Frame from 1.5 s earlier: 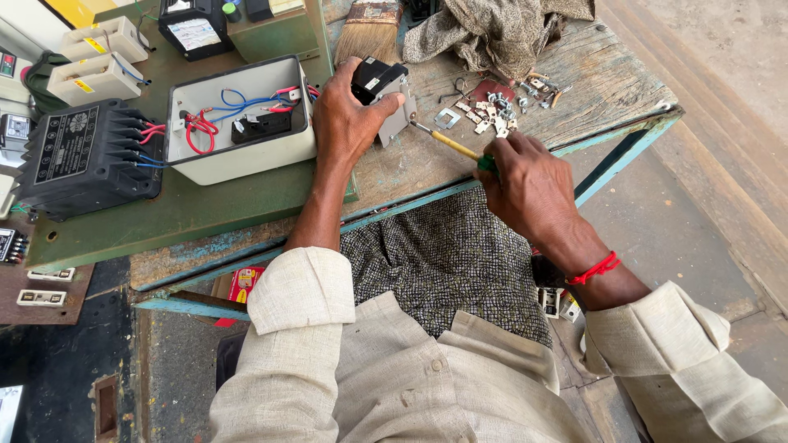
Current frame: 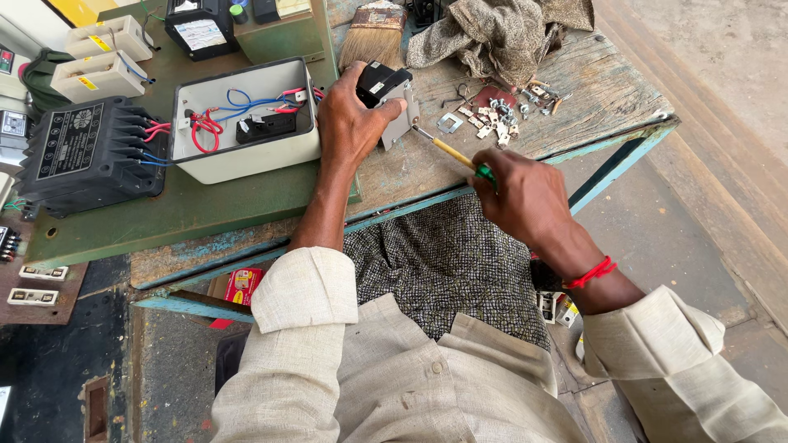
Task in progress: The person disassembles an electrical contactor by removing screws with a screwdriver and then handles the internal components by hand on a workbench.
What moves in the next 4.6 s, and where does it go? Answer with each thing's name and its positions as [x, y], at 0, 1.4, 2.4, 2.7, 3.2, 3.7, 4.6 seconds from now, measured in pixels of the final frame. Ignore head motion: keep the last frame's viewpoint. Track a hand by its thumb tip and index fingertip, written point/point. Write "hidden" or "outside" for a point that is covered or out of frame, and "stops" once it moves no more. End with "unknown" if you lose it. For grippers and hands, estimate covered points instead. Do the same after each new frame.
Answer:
yellow screwdriver with green handle: [462, 158] [465, 163] [463, 166] [474, 161] [474, 149] [473, 150] [476, 136]
left hand: [400, 106]/[367, 70] [400, 112]/[383, 88] [400, 114]/[382, 88] [402, 115]/[378, 78] [418, 115]/[379, 67] stops
right hand: [474, 178]/[480, 169] [473, 173]/[474, 180] [473, 183]/[483, 183] [485, 179]/[490, 178] [479, 168]/[488, 156] [479, 170]/[487, 161] [487, 163]/[511, 147]

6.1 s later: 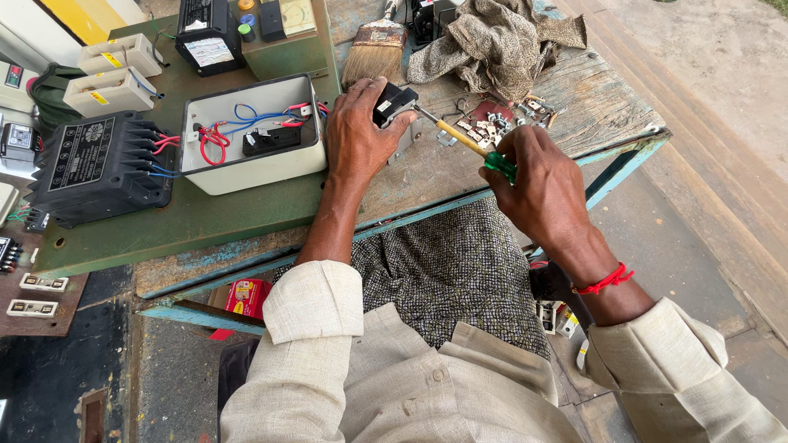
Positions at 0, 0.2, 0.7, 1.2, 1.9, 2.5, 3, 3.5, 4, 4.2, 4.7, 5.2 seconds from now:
yellow screwdriver with green handle: [473, 145] [471, 148] [472, 147] [473, 141] [474, 143] [467, 148] [468, 149] [468, 149] [465, 147] [466, 150] [458, 154] [454, 156]
left hand: [414, 120]/[379, 82] [415, 121]/[379, 82] [414, 121]/[378, 83] [414, 122]/[378, 82] [411, 124]/[383, 85] [407, 124]/[384, 83] [408, 125]/[384, 82] [406, 126]/[385, 85] [406, 129]/[385, 87] [405, 127]/[384, 84] stops
right hand: [478, 165]/[504, 156] [488, 167]/[495, 166] [475, 167]/[505, 151] [484, 156]/[508, 162] [485, 151]/[497, 163] [473, 171]/[495, 173] [487, 150]/[479, 170] [488, 148]/[473, 170] [476, 168]/[475, 157] [472, 159]/[469, 147] [466, 161]/[454, 148] [465, 179]/[466, 155]

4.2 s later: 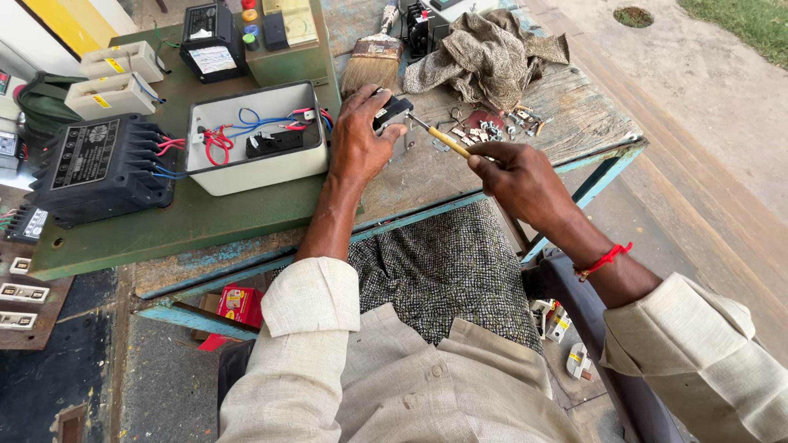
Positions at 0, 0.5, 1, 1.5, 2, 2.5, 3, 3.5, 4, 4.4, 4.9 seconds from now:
yellow screwdriver with green handle: [463, 151] [455, 156] [452, 157] [453, 158] [453, 158] [451, 172] [438, 193] stops
left hand: [404, 132]/[385, 91] [398, 131]/[381, 92] [398, 134]/[381, 95] [399, 135]/[381, 93] [398, 135]/[380, 95] [395, 146]/[381, 95] [372, 153]/[363, 87] [390, 145]/[363, 86] stops
right hand: [469, 159]/[466, 149] [463, 161]/[451, 150] [462, 178]/[463, 157] [466, 174]/[468, 168] [468, 166]/[471, 165] [460, 189]/[463, 176] [446, 209]/[448, 197] [447, 210]/[449, 199] stops

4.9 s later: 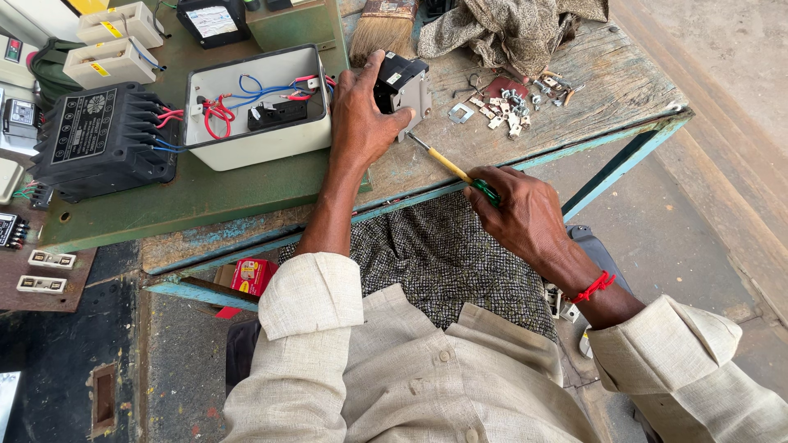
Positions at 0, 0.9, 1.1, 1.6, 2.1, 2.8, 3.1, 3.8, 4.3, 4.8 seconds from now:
right hand: [468, 194]/[471, 178] [472, 183]/[470, 176] [472, 185]/[493, 179] [485, 175]/[494, 190] [465, 198]/[488, 175] [475, 188]/[486, 186] [476, 178]/[483, 190] [473, 166]/[476, 181] [474, 198]/[456, 166] [466, 193]/[451, 177]

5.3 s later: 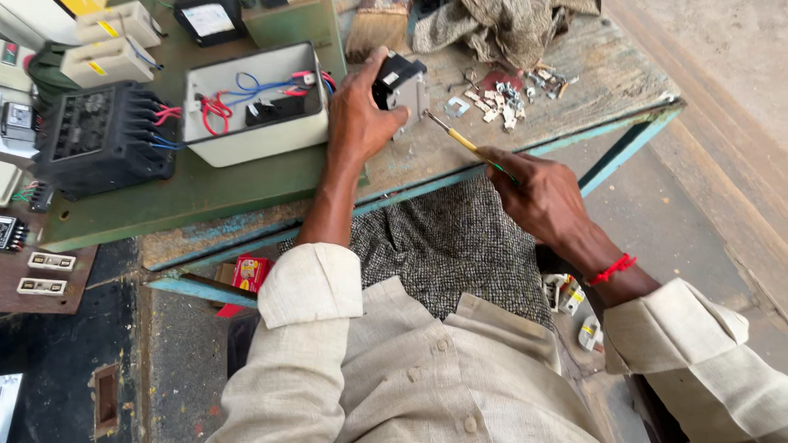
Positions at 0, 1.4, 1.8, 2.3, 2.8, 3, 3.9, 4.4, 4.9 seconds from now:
black electrical contactor with metal base: [400, 91] [399, 87] [398, 90] [401, 90] [399, 89] [399, 93] [430, 116] [429, 124] [427, 135]
yellow screwdriver with green handle: [474, 148] [474, 151] [470, 153] [474, 155] [469, 154] [469, 155] [498, 127] [465, 107] [453, 88]
left hand: [401, 114]/[375, 48] [403, 111]/[371, 47] [402, 115]/[372, 53] [403, 115]/[374, 51] [402, 115]/[374, 49] [402, 115]/[373, 51] [408, 143]/[421, 79] [420, 155]/[411, 91] [421, 97]/[416, 96]
right hand: [493, 173]/[482, 152] [486, 176]/[497, 156] [477, 160]/[472, 149] [485, 173]/[489, 164] [475, 166]/[469, 147] [481, 174]/[474, 151] [493, 144]/[498, 148] [449, 141]/[454, 114] [433, 95]/[452, 116]

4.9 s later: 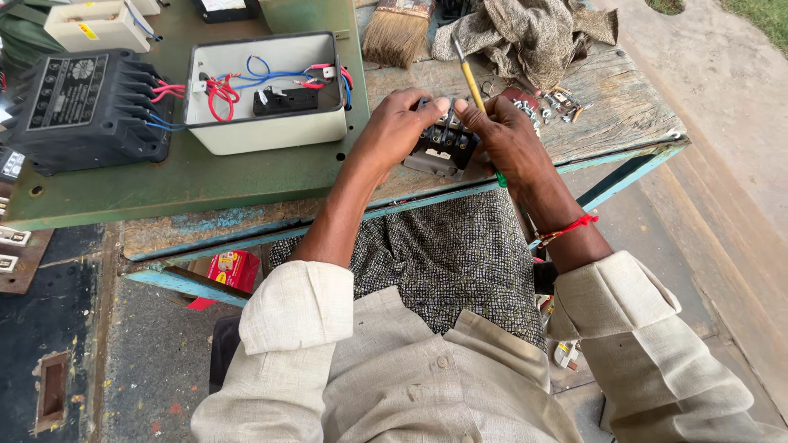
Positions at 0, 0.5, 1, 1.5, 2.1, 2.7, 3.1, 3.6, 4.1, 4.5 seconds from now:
black electrical contactor with metal base: [445, 141] [445, 140] [443, 138] [443, 124] [444, 143] [465, 152] [460, 152] [452, 150] [451, 157] [448, 160]
yellow screwdriver with green handle: [477, 97] [480, 90] [472, 93] [448, 80] [455, 81] stops
left hand: [444, 102]/[435, 99] [449, 102]/[430, 112] [423, 118]/[427, 104] [431, 145]/[422, 91] [446, 187]/[426, 100] [456, 199]/[434, 94] [454, 199]/[435, 100] [449, 150]/[422, 97] [458, 151]/[426, 108] [454, 139]/[421, 114]
right hand: [460, 102]/[472, 125] [458, 105]/[469, 118] [474, 86]/[480, 124] [439, 164]/[465, 91] [457, 178]/[473, 139] [472, 186]/[509, 110] [467, 183]/[503, 92] [466, 165]/[485, 104] [480, 148]/[485, 107] [471, 137]/[476, 108]

